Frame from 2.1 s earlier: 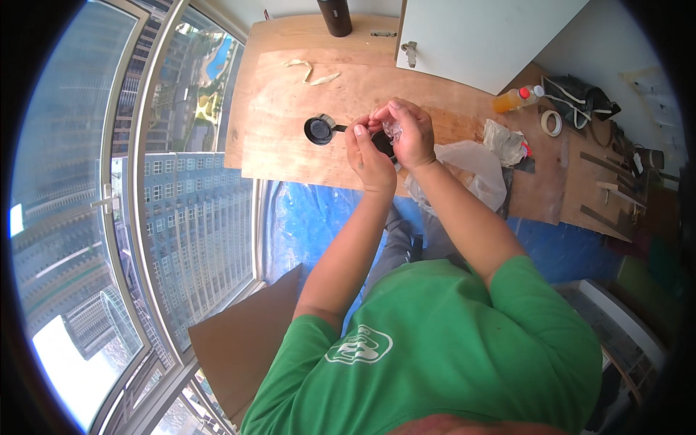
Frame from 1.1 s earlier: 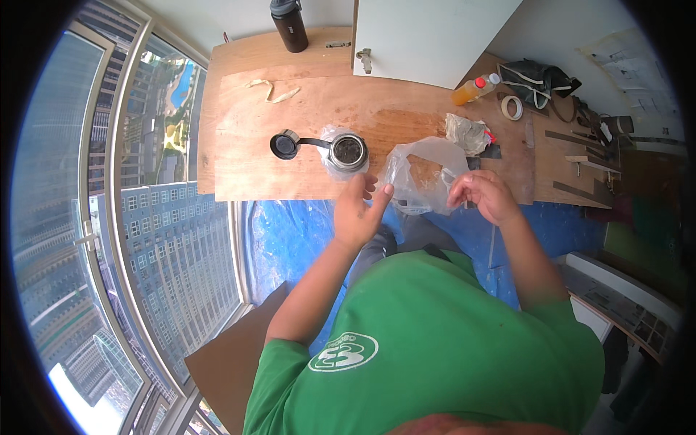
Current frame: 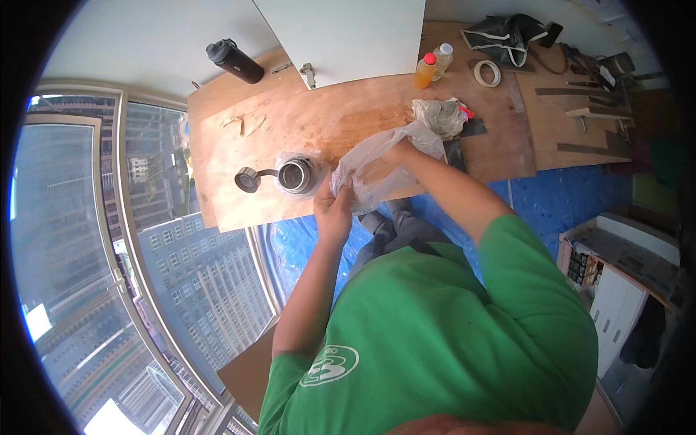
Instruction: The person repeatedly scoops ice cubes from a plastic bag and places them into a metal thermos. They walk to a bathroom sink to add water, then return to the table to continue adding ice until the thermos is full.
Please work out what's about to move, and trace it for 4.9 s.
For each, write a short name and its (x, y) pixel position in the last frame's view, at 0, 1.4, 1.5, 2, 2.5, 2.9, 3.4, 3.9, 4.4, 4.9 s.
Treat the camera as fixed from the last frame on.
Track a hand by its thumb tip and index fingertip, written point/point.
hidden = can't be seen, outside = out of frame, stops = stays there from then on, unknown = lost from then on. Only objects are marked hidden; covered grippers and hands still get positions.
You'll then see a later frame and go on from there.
translucent plastic ice bag: (381, 165) (398, 154) (397, 154) (394, 153) (394, 156) (389, 157) (382, 159) (379, 166) (373, 184) (356, 188)
handful of ice cubes: hidden hidden hidden (386, 166) (384, 167) (380, 166) (381, 169) (397, 174) (386, 147) (295, 139)
left hand: (348, 181)/(351, 168) (377, 148)/(382, 142) (374, 148)/(378, 141) (362, 155)/(365, 147) (356, 159)/(360, 152) (350, 153)/(346, 150) (336, 153)/(335, 150) (340, 165)/(325, 151) (359, 193)/(347, 173) (270, 185)/(267, 168)
right hand: (370, 148)/(371, 143) (369, 168)/(371, 162) (371, 169)/(372, 165) (382, 155)/(379, 163) (380, 143)/(369, 156) (378, 143)/(367, 154) (380, 150)/(369, 159) (396, 146)/(384, 158) (383, 118)/(369, 131) (291, 113)/(281, 128)

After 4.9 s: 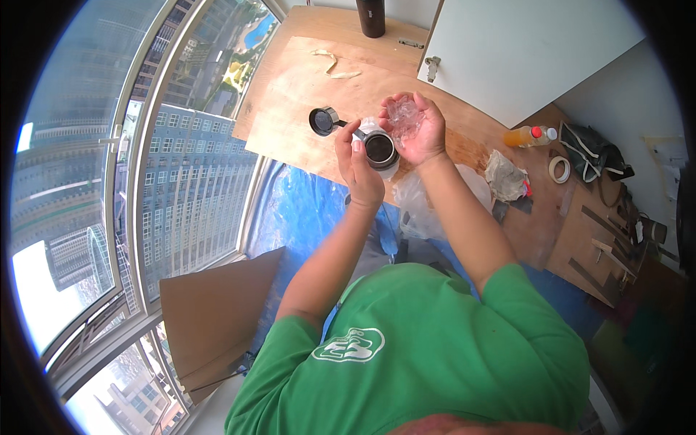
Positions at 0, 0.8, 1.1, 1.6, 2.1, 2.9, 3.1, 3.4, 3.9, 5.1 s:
translucent plastic ice bag: (435, 202) (435, 202) (435, 202) (440, 200) (456, 193) (452, 193) (458, 193) (458, 192) (456, 197) (462, 181)
handful of ice cubes: (405, 119) (380, 143) hidden hidden hidden hidden hidden hidden hidden hidden
left hand: (356, 144)/(359, 125) (344, 128)/(365, 119) (334, 133)/(355, 121) (415, 205)/(403, 189) (427, 193)/(432, 189) (436, 195)/(443, 188) (453, 192)/(459, 188) (464, 186)/(470, 183) (450, 189)/(457, 183) (432, 162)/(436, 160)
right hand: (417, 94)/(399, 99) (384, 115)/(377, 124) (373, 124)/(366, 138) (458, 201)/(447, 203) (442, 176)/(439, 164) (422, 186)/(417, 177) (419, 190)/(418, 181) (428, 189)/(422, 186) (425, 181)/(415, 187) (459, 169)/(442, 173)

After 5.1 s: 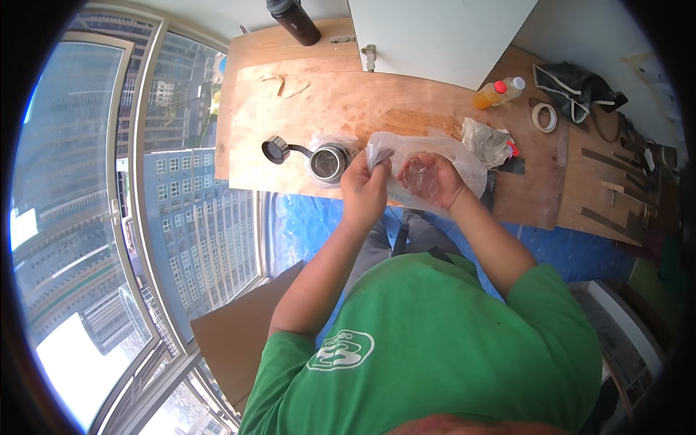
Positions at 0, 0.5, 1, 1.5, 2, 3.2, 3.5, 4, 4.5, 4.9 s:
translucent plastic ice bag: (424, 169) (413, 186) (415, 191) (396, 192) stops
handful of ice cubes: (420, 177) (422, 177) (447, 166) (348, 132) (330, 138) hidden hidden hidden hidden hidden
left hand: (383, 160)/(389, 155) (377, 183)/(371, 161) (394, 194)/(388, 171) (299, 163)/(303, 142) (292, 147)/(307, 128) (277, 198)/(281, 182) (309, 245)/(307, 240) (319, 282)/(318, 281) (292, 204)/(289, 197) (279, 134)/(287, 138)
right hand: (423, 154)/(406, 164) (428, 153)/(412, 165) (454, 133)/(434, 144) (359, 98)/(336, 114) (334, 109)/(319, 123) (375, 107)/(377, 112) (374, 102)/(374, 99) (373, 101)/(374, 98) (347, 141)/(351, 143) (365, 143)/(351, 132)

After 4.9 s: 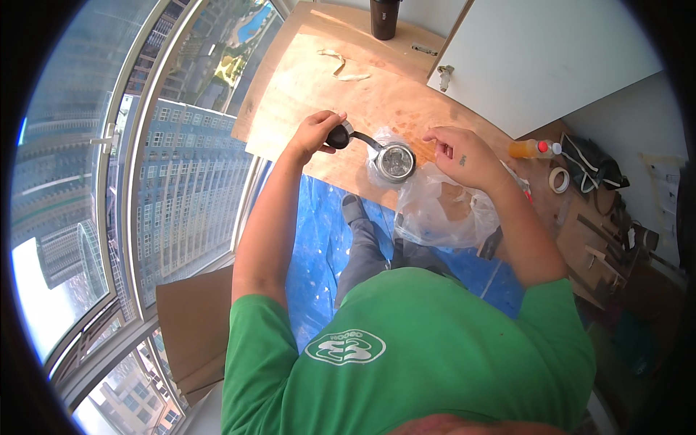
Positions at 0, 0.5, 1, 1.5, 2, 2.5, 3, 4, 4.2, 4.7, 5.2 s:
metal thermos wrapped in plastic: (391, 159) (397, 161) (400, 160) (394, 157) (375, 177) (458, 369) (485, 434) (523, 425) (535, 398) (572, 373) (574, 388)
tethered thermos lid: (338, 135) (386, 149) (404, 158) (386, 152) (367, 162) (481, 400) outside outside outside (591, 390) (593, 404)
left hand: (343, 113)/(343, 121) (395, 154)/(378, 133) (405, 168)/(393, 132) (389, 167)/(383, 126) (369, 173)/(379, 133) (443, 358)/(524, 349) outside/(511, 431) (524, 433)/(552, 417) (540, 430)/(563, 421) (584, 380)/(591, 381) (583, 402)/(596, 392)
right hand: (438, 157)/(426, 141) (399, 181)/(404, 142) (393, 177)/(404, 138) (490, 207)/(506, 187) (409, 276)/(422, 260) (389, 314)/(489, 304) (456, 408)/(498, 399) (500, 414)/(530, 402) (514, 402)/(541, 392) (555, 381)/(577, 366) (561, 400)/(583, 372)

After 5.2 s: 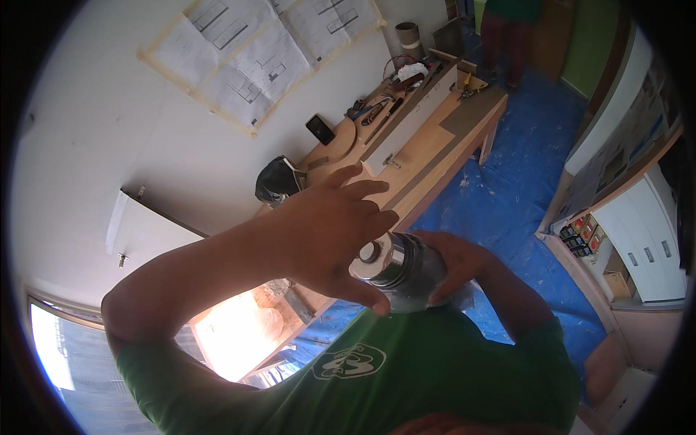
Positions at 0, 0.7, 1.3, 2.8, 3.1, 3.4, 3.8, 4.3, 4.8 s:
metal thermos wrapped in plastic: (409, 272) (417, 258) (214, 199) (247, 178) (247, 178) hidden hidden hidden hidden
tethered thermos lid: (373, 257) (396, 244) (207, 185) (240, 117) hidden hidden hidden hidden hidden
left hand: (372, 285)/(395, 223) (384, 267)/(395, 231) (212, 202)/(206, 183) (294, 158)/(300, 124) (479, 111)/(487, 72) (562, 44)/(559, 36) (496, 128)/(496, 132) (514, 55)/(514, 51) (487, 82)/(487, 86)
right hand: (434, 302)/(398, 243) (446, 288)/(401, 235) (446, 247)/(457, 235) (497, 300)/(512, 298) (516, 281)/(523, 282) (547, 244)/(552, 247) (567, 150)/(567, 156) (581, 155)/(583, 161) (560, 66)/(562, 69)

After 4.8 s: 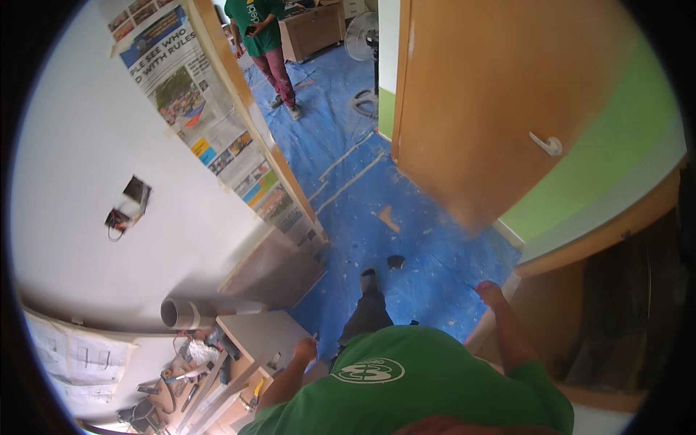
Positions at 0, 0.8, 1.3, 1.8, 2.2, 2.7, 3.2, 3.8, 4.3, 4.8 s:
left hand: (316, 343)/(316, 345) (324, 145)/(327, 156) (297, 180)/(294, 188) (273, 84)/(273, 90) (273, 86)/(270, 90) (308, 46)/(306, 49) (362, 24)/(362, 27) (414, 22)/(414, 25) (423, 36)/(420, 36) (454, 48)/(452, 50)
right hand: (474, 292)/(477, 293) (431, 193)/(438, 196) (348, 90)/(352, 93) (323, 63)/(327, 67) (312, 36)/(314, 38) (338, 12)/(344, 16) outside/(382, 4) (407, 23)/(410, 30) (452, 32)/(457, 39) (484, 60)/(486, 66)

